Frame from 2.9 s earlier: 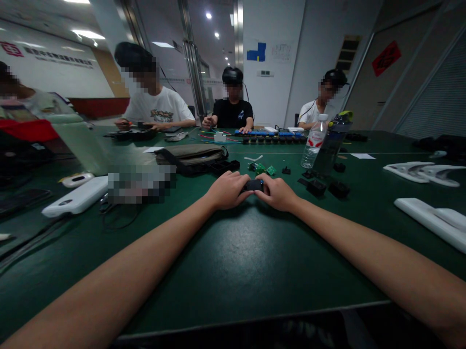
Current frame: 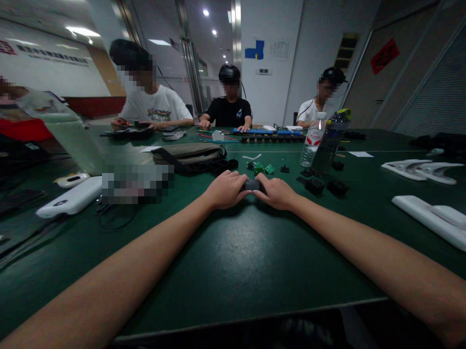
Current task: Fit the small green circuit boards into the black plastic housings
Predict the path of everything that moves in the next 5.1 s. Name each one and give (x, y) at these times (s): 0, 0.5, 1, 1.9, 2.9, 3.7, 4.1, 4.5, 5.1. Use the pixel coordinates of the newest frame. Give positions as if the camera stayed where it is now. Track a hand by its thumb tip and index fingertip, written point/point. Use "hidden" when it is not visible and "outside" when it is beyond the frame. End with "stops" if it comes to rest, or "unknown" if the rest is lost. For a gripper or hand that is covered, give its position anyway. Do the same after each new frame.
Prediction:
black plastic housing cover: (255, 184) (254, 185) (254, 187) (253, 189) (252, 191) (253, 191) stops

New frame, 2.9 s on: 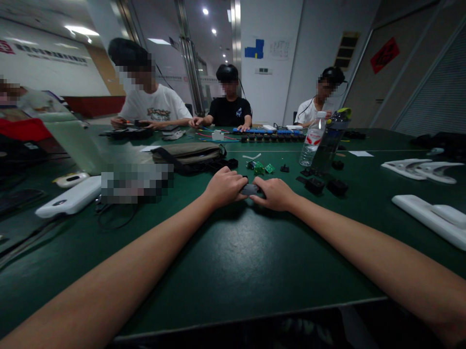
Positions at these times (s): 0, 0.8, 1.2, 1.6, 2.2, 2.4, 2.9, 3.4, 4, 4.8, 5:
black plastic housing cover: (252, 190) (252, 191) (252, 191) (254, 191) (255, 193) (255, 193) (254, 194) (253, 191) (260, 176) (268, 180) (267, 182)
left hand: (248, 192)/(240, 188) (249, 194)/(240, 189) (248, 193)/(240, 190) (250, 194)/(243, 190) (251, 195)/(244, 192) (250, 195)/(244, 192) (251, 195)/(244, 193) (249, 194)/(242, 189) (240, 182)/(238, 173) (238, 189)/(240, 178) (238, 189)/(239, 178)
right hand: (250, 197)/(253, 188) (250, 199)/(253, 189) (252, 199)/(253, 189) (254, 197)/(255, 189) (255, 198)/(256, 192) (254, 199)/(256, 192) (254, 199)/(256, 193) (253, 197)/(254, 188) (257, 183)/(259, 175) (272, 183)/(271, 181) (272, 184)/(268, 179)

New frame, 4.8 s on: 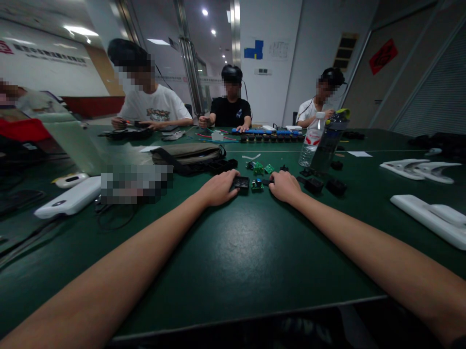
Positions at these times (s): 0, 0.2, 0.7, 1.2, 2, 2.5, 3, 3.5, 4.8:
right hand: (272, 183)/(271, 182) (271, 184)/(267, 179) (257, 194)/(250, 185) (255, 196)/(249, 186) (258, 190)/(253, 182) (262, 187)/(259, 181) (260, 189)/(258, 182) (258, 189)/(256, 185) (261, 190)/(253, 183)

